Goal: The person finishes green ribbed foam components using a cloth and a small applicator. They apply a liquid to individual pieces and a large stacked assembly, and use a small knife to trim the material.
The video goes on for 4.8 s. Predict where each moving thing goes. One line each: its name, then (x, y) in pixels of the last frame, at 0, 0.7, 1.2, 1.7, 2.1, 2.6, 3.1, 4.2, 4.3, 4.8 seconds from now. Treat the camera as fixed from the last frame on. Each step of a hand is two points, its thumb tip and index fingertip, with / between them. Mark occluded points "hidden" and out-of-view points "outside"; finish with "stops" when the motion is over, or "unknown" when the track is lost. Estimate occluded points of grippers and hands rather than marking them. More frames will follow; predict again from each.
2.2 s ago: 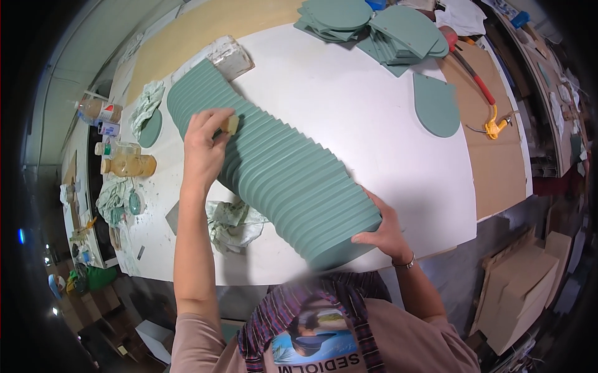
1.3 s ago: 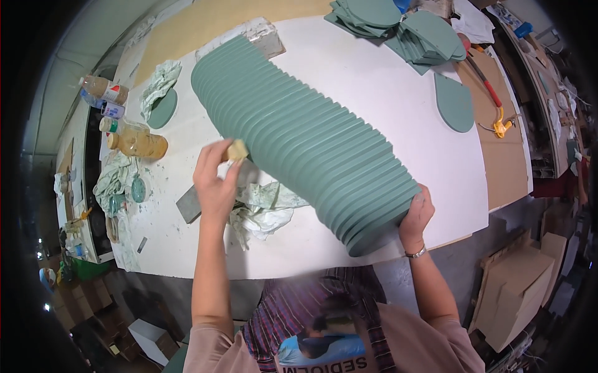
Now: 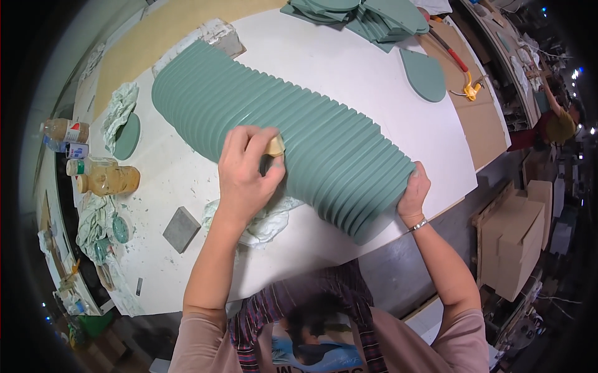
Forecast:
large ribbed stack of green pieces: (278, 133) (279, 137) (280, 135) (283, 138) (282, 139) (284, 139) stops
small yellow sponge applicator: (275, 146) (258, 196) (273, 181) (280, 186) (280, 206) (295, 183) (311, 158) (298, 205) (322, 193) (371, 170)
left hand: (274, 156)/(274, 134) (262, 201)/(256, 183) (271, 191)/(270, 170) (279, 196)/(277, 174) (280, 211)/(279, 192) (292, 193)/(300, 169) (300, 171)/(319, 147) (297, 216)/(296, 196) (318, 204)/(319, 181) (364, 179)/(373, 160)

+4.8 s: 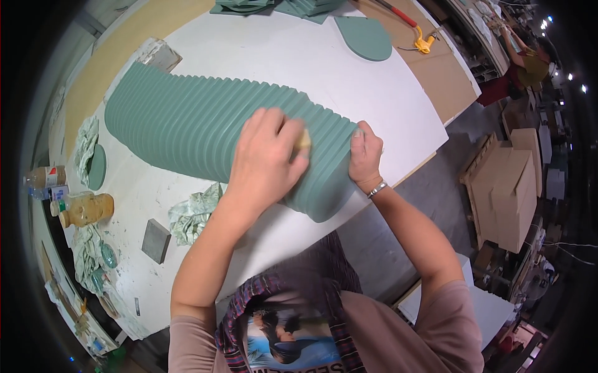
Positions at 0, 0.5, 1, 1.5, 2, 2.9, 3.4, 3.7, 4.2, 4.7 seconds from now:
small yellow sponge applicator: (303, 140) (296, 145) (271, 196) (284, 218) (281, 211) (275, 207) (275, 211) (281, 218) (279, 213) (289, 197)
left hand: (299, 151)/(301, 129) (292, 153)/(295, 131) (270, 208)/(265, 188) (285, 227)/(278, 212) (283, 223)/(274, 208) (282, 220)/(269, 205) (283, 217)/(265, 207) (288, 223)/(271, 212) (289, 220)/(270, 211) (300, 206)/(282, 195)
right hand: (355, 129)/(355, 140) (355, 128)/(357, 141) (354, 129)/(356, 138) (355, 128)/(354, 135) (362, 121)/(360, 134) (352, 161)/(346, 130) (353, 157)/(339, 128) (355, 153)/(339, 125) stops

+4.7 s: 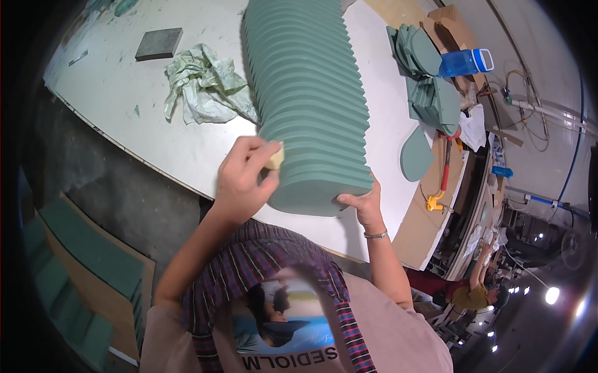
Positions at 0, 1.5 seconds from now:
small yellow sponge applicator: (275, 156) (246, 157)
left hand: (268, 172)/(276, 147) (245, 166)/(250, 148)
right hand: (335, 195)/(348, 171) (385, 136)/(346, 138)

